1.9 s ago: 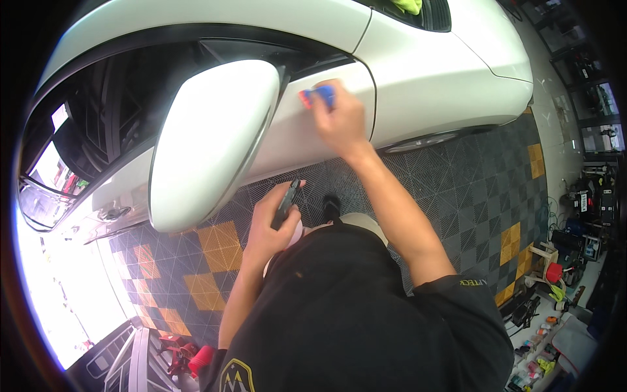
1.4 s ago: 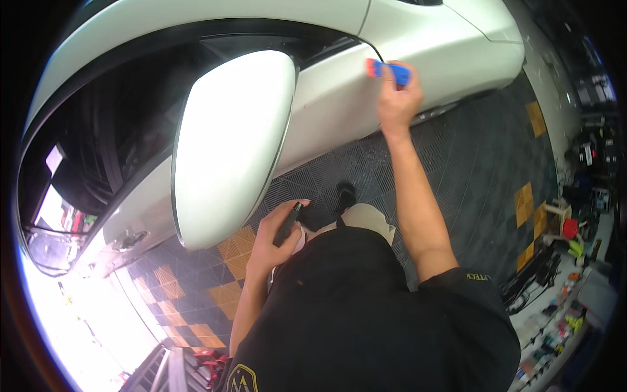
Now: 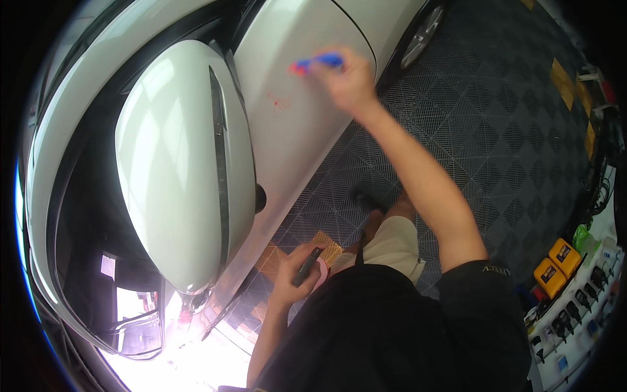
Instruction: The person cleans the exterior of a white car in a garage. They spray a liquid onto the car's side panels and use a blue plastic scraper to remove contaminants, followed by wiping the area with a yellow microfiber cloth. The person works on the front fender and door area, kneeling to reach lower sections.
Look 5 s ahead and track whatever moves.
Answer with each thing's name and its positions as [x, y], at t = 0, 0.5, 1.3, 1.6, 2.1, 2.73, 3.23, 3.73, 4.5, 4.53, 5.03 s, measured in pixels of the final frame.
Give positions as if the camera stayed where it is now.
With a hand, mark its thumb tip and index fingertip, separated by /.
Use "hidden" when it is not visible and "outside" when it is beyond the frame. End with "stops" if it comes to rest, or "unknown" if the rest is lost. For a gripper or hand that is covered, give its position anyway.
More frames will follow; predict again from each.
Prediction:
blue plastic scraper: [319, 63] [351, 42] [359, 53] [379, 52] [325, 118] [296, 24] [302, 10] [231, 337] [166, 10] [177, 1] [198, 288]
spray bottle with pink liquid: [315, 270] [324, 266] [326, 268] [325, 268] [322, 265] [318, 270] [317, 262] [298, 268] [274, 276] [274, 275] [274, 268]
left hand: [313, 271]/[324, 246] [322, 263]/[333, 238] [332, 264]/[339, 242] [327, 267]/[337, 244] [321, 263]/[329, 241] [313, 260]/[315, 237] [309, 254]/[309, 228] [294, 262]/[289, 249] [260, 262]/[249, 243] [259, 261]/[248, 242] [264, 254]/[255, 236]
right hand: [322, 52]/[325, 46] [343, 47]/[345, 42] [345, 59]/[346, 56] [366, 56]/[368, 54] [327, 112]/[330, 107] [288, 24]/[294, 23] [295, 15]/[298, 18] [269, 344]/[235, 372] [188, 16]/[156, 15] [190, 5]/[160, 4] [225, 299]/[199, 316]

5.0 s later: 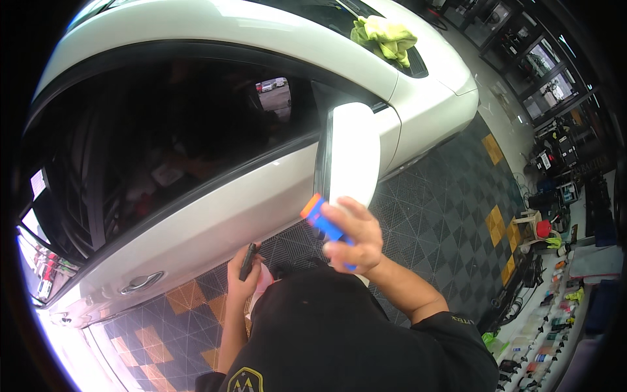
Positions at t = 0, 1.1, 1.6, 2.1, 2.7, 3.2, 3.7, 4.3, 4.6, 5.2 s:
blue plastic scraper: [327, 224] [315, 213] [344, 210] [344, 225] [336, 241] [333, 231] [323, 249] [303, 273] [279, 309] [287, 287]
spray bottle with pink liquid: [259, 275] [263, 271] [275, 265] [265, 291] [324, 264] [332, 259] [329, 276] [302, 299] [284, 333] [284, 308]
yellow microfiber cloth: [386, 39] [386, 39] [386, 39] [386, 39] [386, 39] [386, 39] [395, 35] [420, 131] [351, 164] [404, 124]
left hand: [255, 261]/[257, 243] [269, 272]/[268, 252] [278, 268]/[284, 247] [271, 293]/[274, 271] [330, 267]/[334, 243] [335, 254]/[332, 231] [327, 272]/[320, 250] [300, 296]/[298, 277] [277, 328]/[275, 313] [288, 301]/[283, 288]
right hand: [326, 242]/[318, 242] [315, 222]/[301, 222] [347, 224]/[352, 198] [356, 224]/[357, 221] [361, 235]/[349, 221] [520, 200]/[523, 211] [411, 32]/[408, 34] [411, 133]/[417, 119] [327, 158]/[336, 145] [380, 132]/[390, 122]

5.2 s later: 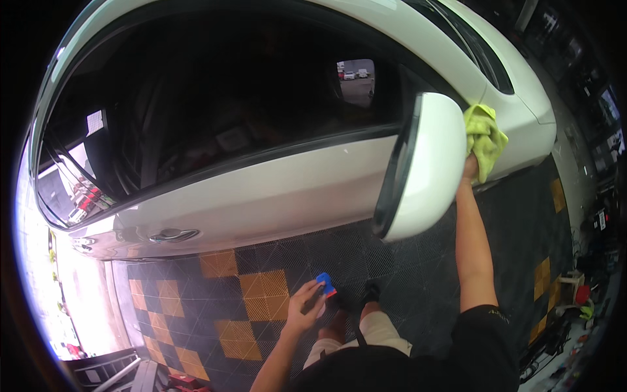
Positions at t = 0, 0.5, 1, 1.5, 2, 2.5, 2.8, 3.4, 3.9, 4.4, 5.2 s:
blue plastic scraper: [325, 285] [349, 258] [339, 261] [347, 260] [335, 262] [331, 256] stops
spray bottle with pink liquid: [315, 306] [340, 273] [336, 274] [340, 273] [335, 277] [333, 272] [328, 277] stops
yellow microfiber cloth: [484, 139] [312, 149] [499, 161] [261, 192] [443, 194] [237, 228] [312, 203] [363, 222] [310, 213] [350, 198] [310, 197]
left hand: [322, 299]/[321, 285] [345, 268]/[345, 261] [336, 269]/[335, 262] [343, 267]/[344, 259] [334, 268]/[332, 261] [330, 265]/[328, 257] [330, 270]/[326, 265] [328, 269]/[324, 262] [325, 264]/[320, 256] [323, 265]/[321, 260] [326, 265]/[326, 260]
right hand: [459, 143]/[469, 135] [279, 185]/[277, 164] [497, 151]/[501, 140] [291, 202]/[288, 192] [426, 178]/[433, 171] [240, 244]/[231, 237] [320, 211]/[313, 205] [337, 217]/[338, 207] [307, 222]/[308, 212] [292, 197]/[300, 189] [300, 217]/[298, 207]

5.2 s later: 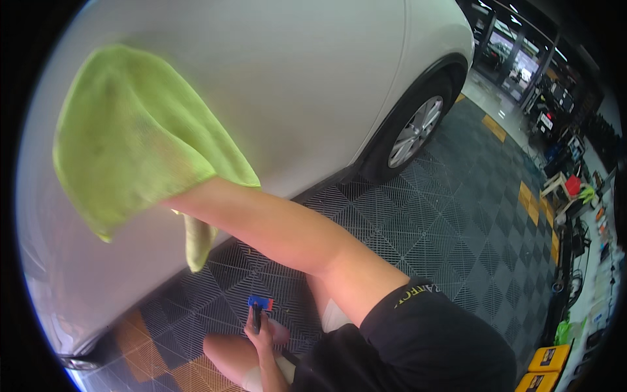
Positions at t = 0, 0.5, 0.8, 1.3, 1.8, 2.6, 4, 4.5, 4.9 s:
yellow microfiber cloth: [142, 142] [364, 137] [362, 95] [328, 80] [180, 225] [233, 218] [149, 251] [376, 113] [264, 183]
left hand: [263, 314]/[259, 306] [263, 320]/[258, 312] [264, 320]/[262, 317] [263, 323]/[256, 317] [253, 317]/[247, 309] [266, 316]/[255, 309] [270, 312]/[262, 305] [275, 318]/[267, 311] [278, 322]/[267, 311]
right hand: [119, 176]/[111, 150] [338, 125]/[341, 118] [306, 67]/[326, 44] [290, 44]/[306, 39] [167, 220]/[170, 214] [201, 253]/[194, 248] [140, 261]/[123, 242] [350, 109]/[356, 98] [237, 176]/[242, 150]

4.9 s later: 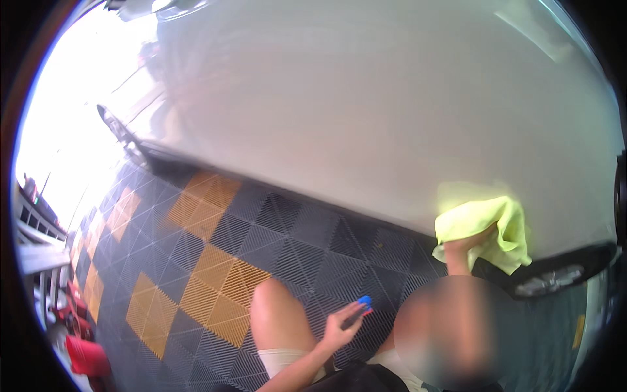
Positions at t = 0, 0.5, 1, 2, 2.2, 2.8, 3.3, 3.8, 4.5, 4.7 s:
blue plastic scraper: [365, 304] [364, 302] [361, 299] [360, 303] [357, 299] [350, 296] [353, 295] [357, 296] [366, 298] [368, 293]
spray bottle with pink liquid: [352, 320] [351, 321] [348, 317] [341, 327] [340, 326] [336, 323] [339, 323] [342, 323] [350, 325] [353, 318]
yellow microfiber cloth: [485, 227] [378, 194] [527, 248] [512, 262] [477, 248] [485, 275] [589, 226] [394, 255] [481, 296] [489, 303]
left hand: [360, 319]/[363, 304] [359, 319]/[361, 302] [359, 312]/[358, 299] [354, 308]/[354, 296] [351, 306]/[352, 295] [343, 302]/[347, 296] [346, 302]/[349, 293] [350, 305]/[353, 295] [358, 305]/[360, 294] [362, 301]/[361, 288]
right hand: [474, 203]/[491, 189] [355, 200]/[355, 179] [529, 225]/[529, 216] [521, 260]/[517, 252] [465, 229]/[461, 218] [524, 258]/[521, 251] [616, 163]/[613, 149] [405, 247]/[402, 240] [513, 295]/[513, 291] [531, 297]/[532, 294]

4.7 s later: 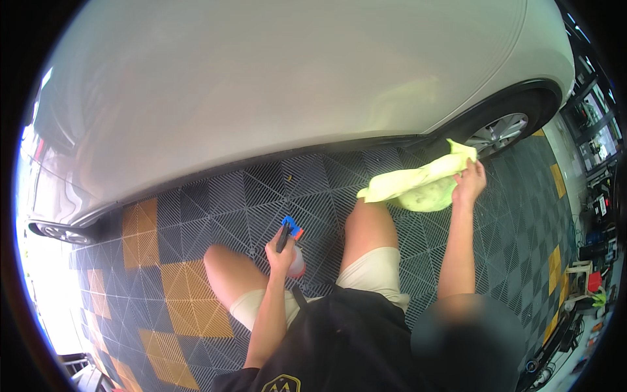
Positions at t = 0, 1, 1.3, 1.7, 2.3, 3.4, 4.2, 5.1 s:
blue plastic scraper: [293, 227] [289, 239] [298, 236] [304, 235] [297, 235] [280, 242] [289, 239] [450, 149]
spray bottle with pink liquid: [293, 258] [289, 264] [297, 264] [304, 260] [301, 263] [290, 271] [299, 267] [434, 164]
yellow microfiber cloth: [423, 182] [275, 184] [405, 168] [382, 152] [434, 206] [460, 120] [412, 179] [442, 235]
left hand: [291, 238]/[286, 227] [289, 252]/[285, 242] [295, 248]/[292, 238] [300, 248]/[297, 234] [293, 247]/[294, 248] [277, 253]/[275, 248] [285, 251]/[282, 245] [437, 152]/[443, 138]
right hand: [468, 159]/[469, 155] [307, 149]/[305, 144] [429, 136]/[428, 134] [380, 134]/[380, 134] [443, 196]/[441, 193] [453, 109]/[476, 105] [421, 165]/[418, 161] [464, 232]/[459, 230]

